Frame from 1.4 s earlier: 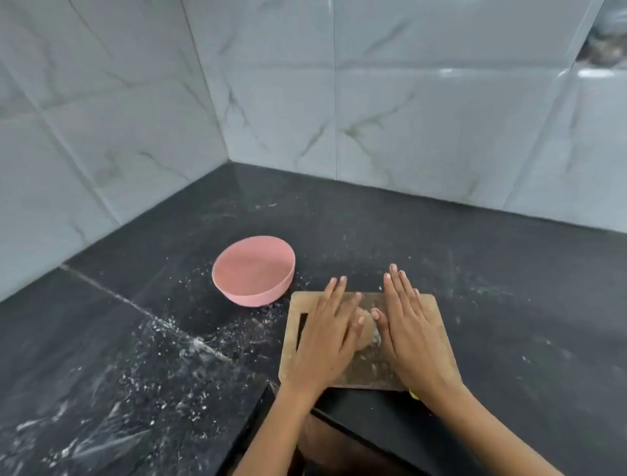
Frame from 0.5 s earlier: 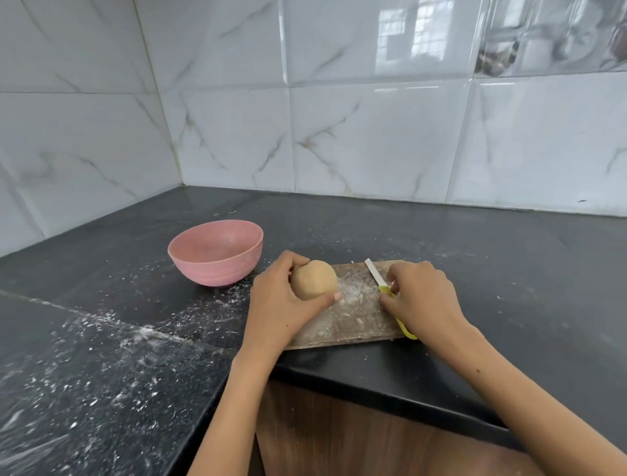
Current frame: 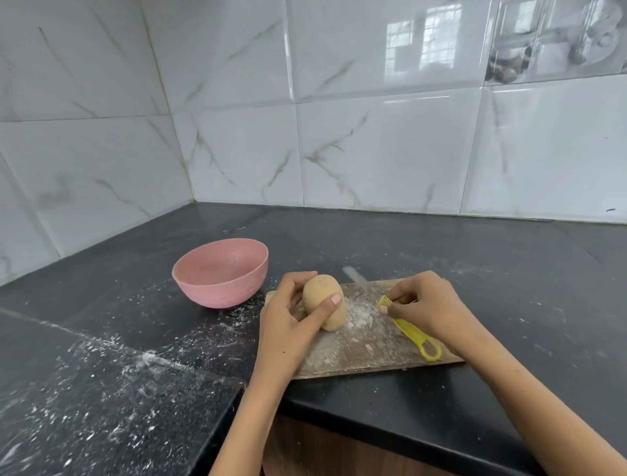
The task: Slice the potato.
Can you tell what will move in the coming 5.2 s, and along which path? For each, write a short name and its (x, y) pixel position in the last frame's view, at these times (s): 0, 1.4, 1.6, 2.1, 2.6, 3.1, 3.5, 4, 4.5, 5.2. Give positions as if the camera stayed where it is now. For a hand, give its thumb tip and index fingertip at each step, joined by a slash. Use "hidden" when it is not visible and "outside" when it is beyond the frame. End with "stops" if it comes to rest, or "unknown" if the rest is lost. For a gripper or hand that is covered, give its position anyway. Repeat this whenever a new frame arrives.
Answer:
potato: (324, 301) (331, 297) (330, 298) (332, 299) (331, 298) (332, 297) (331, 298) (330, 298) (332, 297) (337, 304)
yellow-handled knife: (390, 309) (366, 286) (364, 288) (360, 290) (355, 294) (345, 301) (342, 302) (348, 315) (351, 317) (354, 303)
left hand: (337, 300)/(321, 280) (339, 295)/(316, 273) (338, 296)/(314, 275) (342, 298)/(316, 274) (340, 297)/(315, 274) (337, 294)/(315, 272) (336, 294)/(323, 272) (334, 291)/(316, 274) (340, 292)/(319, 272) (356, 295)/(331, 277)
right hand: (381, 307)/(386, 303) (368, 284)/(365, 304) (366, 284)/(369, 309) (365, 293)/(375, 309) (360, 303)/(366, 312) (359, 302)/(369, 318) (362, 309)/(366, 322) (368, 322)/(372, 331) (371, 326)/(376, 339) (364, 316)/(371, 322)

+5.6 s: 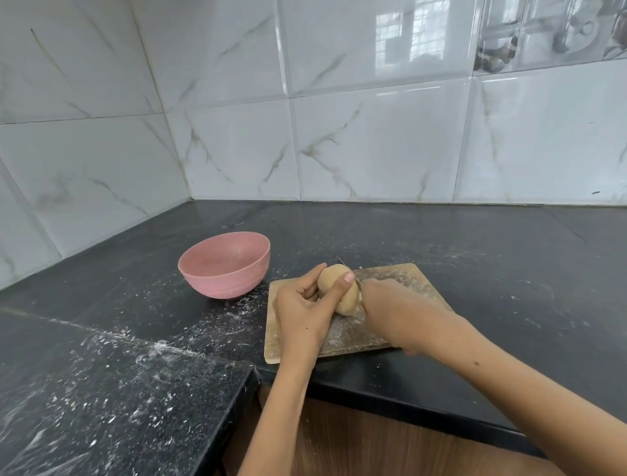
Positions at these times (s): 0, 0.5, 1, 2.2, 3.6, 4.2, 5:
yellow-handled knife: (359, 284) (355, 285) (368, 302) (367, 306) (368, 311) (397, 300) (368, 285)
left hand: (347, 280)/(329, 264) (350, 274)/(328, 266) (346, 272)/(328, 266) (351, 269)/(337, 263) (349, 268)/(348, 270) (343, 279)/(326, 265) (348, 279)/(328, 267)
right hand: (375, 315)/(376, 322) (360, 307)/(370, 317) (371, 320)/(384, 332) (376, 325)/(383, 343) (386, 334)/(384, 349) (398, 306)/(399, 328) (366, 282)/(368, 307)

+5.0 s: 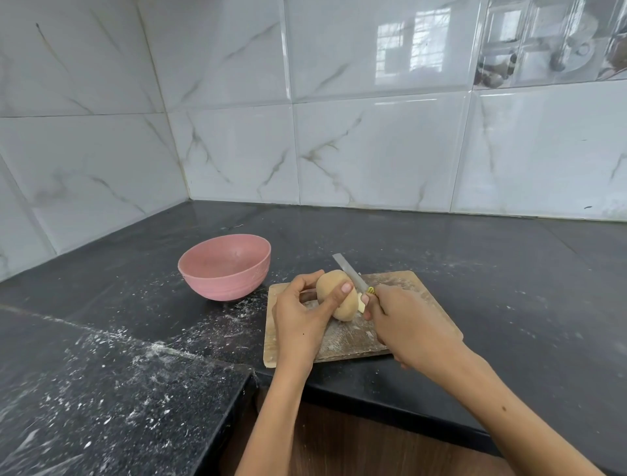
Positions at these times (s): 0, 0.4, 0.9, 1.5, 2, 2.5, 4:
right hand: (367, 288)/(368, 312) (368, 284)/(370, 312) (364, 285)/(367, 311) (366, 293)/(378, 319) (365, 297)/(372, 321) (365, 293)/(375, 308) (377, 318)/(379, 320)

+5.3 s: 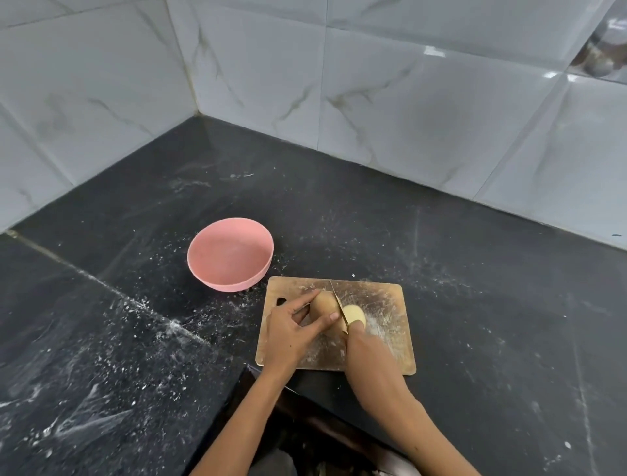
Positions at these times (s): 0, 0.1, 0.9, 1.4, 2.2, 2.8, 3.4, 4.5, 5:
yellow-handled knife: (346, 323) (347, 328) (344, 312) (348, 334) (348, 336) (344, 333) (345, 329) (340, 325) (339, 327)
left hand: (336, 318)/(320, 290) (336, 316)/(320, 288) (338, 308)/(319, 284) (333, 314)/(320, 286) (330, 314)/(317, 290) (329, 310)/(313, 290) (340, 317)/(323, 285) (332, 307)/(321, 284) (327, 305)/(316, 284)
right hand: (360, 342)/(350, 336) (360, 346)/(350, 342) (351, 327)/(345, 325) (343, 346)/(344, 348) (342, 347)/(343, 349) (340, 342)/(344, 347) (341, 338)/(344, 343) (339, 337)/(341, 338) (343, 341)/(340, 342)

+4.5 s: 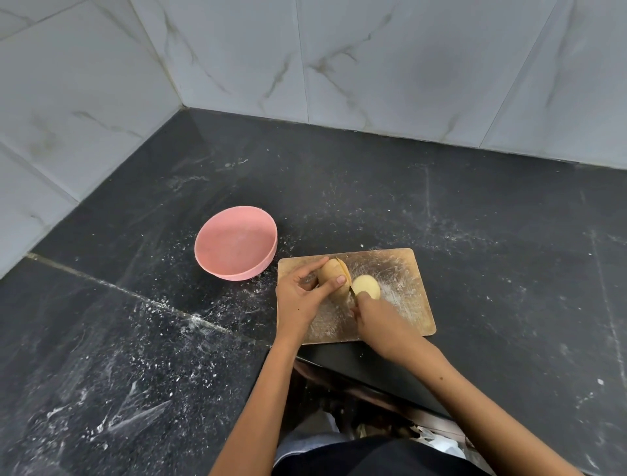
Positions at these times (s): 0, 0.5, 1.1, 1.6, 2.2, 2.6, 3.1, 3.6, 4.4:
right hand: (354, 308)/(356, 309) (359, 312)/(356, 312) (359, 313)/(354, 308) (355, 294)/(351, 289) (364, 304)/(357, 298) (362, 298)/(356, 293) (360, 302)/(357, 293) (359, 304)/(354, 297) (357, 309)/(352, 305)

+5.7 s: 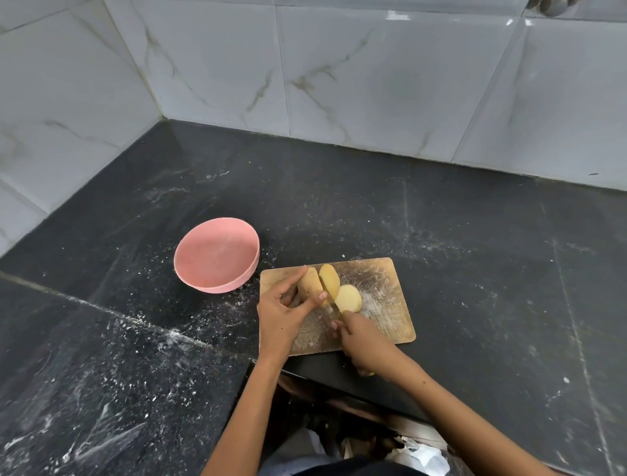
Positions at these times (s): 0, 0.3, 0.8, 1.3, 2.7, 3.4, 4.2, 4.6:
potato: (312, 286) (316, 290) (323, 291) (319, 295) (316, 301) (316, 303) (310, 300) (311, 296)
yellow-handled knife: (336, 311) (343, 307) (341, 305) (336, 307) (341, 318) (360, 326) (354, 314) (345, 303)
large potato slice: (330, 281) (329, 283) (334, 287) (330, 292) (339, 299) (350, 302) (361, 297) (361, 297)
left hand: (324, 297)/(307, 269) (329, 306)/(312, 275) (341, 303)/(322, 281) (339, 310)/(312, 292) (334, 319)/(310, 302) (334, 320)/(307, 294) (332, 317)/(310, 285) (328, 310)/(310, 277)
right hand: (336, 320)/(338, 333) (338, 308)/(342, 329) (350, 314)/(344, 310) (346, 318)/(339, 314) (346, 333)/(347, 342) (352, 330)/(356, 351) (350, 319)/(358, 336) (338, 308)/(342, 326)

